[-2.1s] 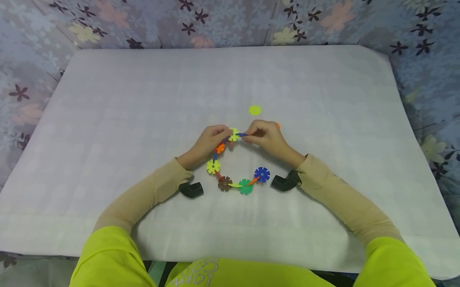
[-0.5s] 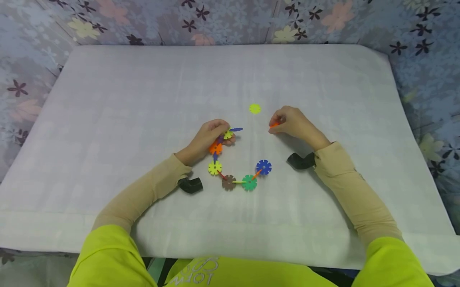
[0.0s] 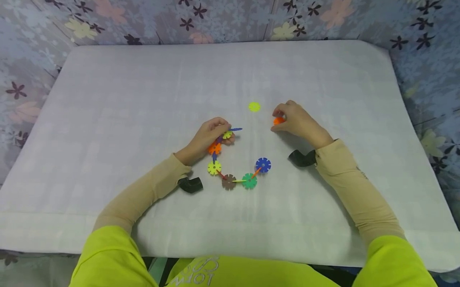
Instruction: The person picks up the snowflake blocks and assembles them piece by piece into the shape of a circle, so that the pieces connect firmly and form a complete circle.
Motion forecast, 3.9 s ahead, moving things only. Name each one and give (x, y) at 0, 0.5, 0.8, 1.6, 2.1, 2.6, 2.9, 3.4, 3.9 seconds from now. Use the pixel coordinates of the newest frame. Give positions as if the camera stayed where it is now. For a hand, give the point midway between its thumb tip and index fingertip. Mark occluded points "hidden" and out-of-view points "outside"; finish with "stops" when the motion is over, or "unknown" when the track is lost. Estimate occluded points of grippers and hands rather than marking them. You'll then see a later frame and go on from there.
orange snowflake block: (279, 121) (273, 131) (257, 130) (249, 129) (247, 131) (246, 133) (244, 132) (236, 134) (232, 130)
yellow-green snowflake block: (254, 106) (254, 106) (254, 106) (254, 106) (254, 106) (254, 106) (254, 106) (254, 106) (252, 122)
right hand: (278, 125) (280, 132) (265, 130) (254, 128) (252, 131) (252, 134) (250, 132) (254, 115) (257, 122)

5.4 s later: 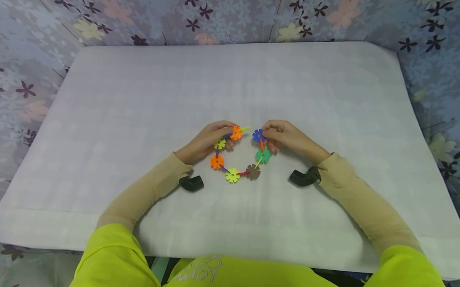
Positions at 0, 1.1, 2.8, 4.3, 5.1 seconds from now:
yellow-green snowflake block: (245, 129) (244, 136) (260, 133) (248, 136) (243, 135)
right hand: (267, 137) (262, 136) (262, 138) (254, 140) (264, 138)

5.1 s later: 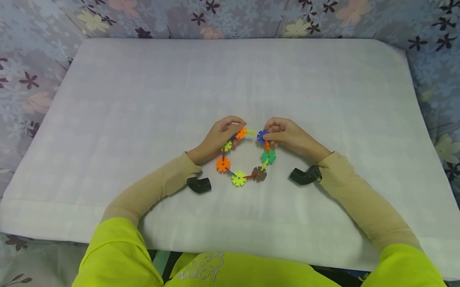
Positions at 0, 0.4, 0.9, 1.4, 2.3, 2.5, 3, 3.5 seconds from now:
multicolored snowflake block assembly: (246, 156) (246, 158) (247, 159) (245, 160) (257, 117) (259, 106) (261, 104) hidden
orange snowflake block: (241, 133) (242, 134) (243, 135) (242, 138) (265, 94) (270, 86) (272, 83) hidden
yellow-green snowflake block: (249, 132) (251, 134) (252, 136) (251, 138) (272, 99) (276, 91) (277, 91) hidden
left hand: (249, 127) (251, 129) (252, 130) (251, 132) (245, 114) (248, 100) (250, 96) unknown
right hand: (269, 135) (267, 138) (267, 138) (264, 139) (286, 104) (290, 95) (290, 96) unknown

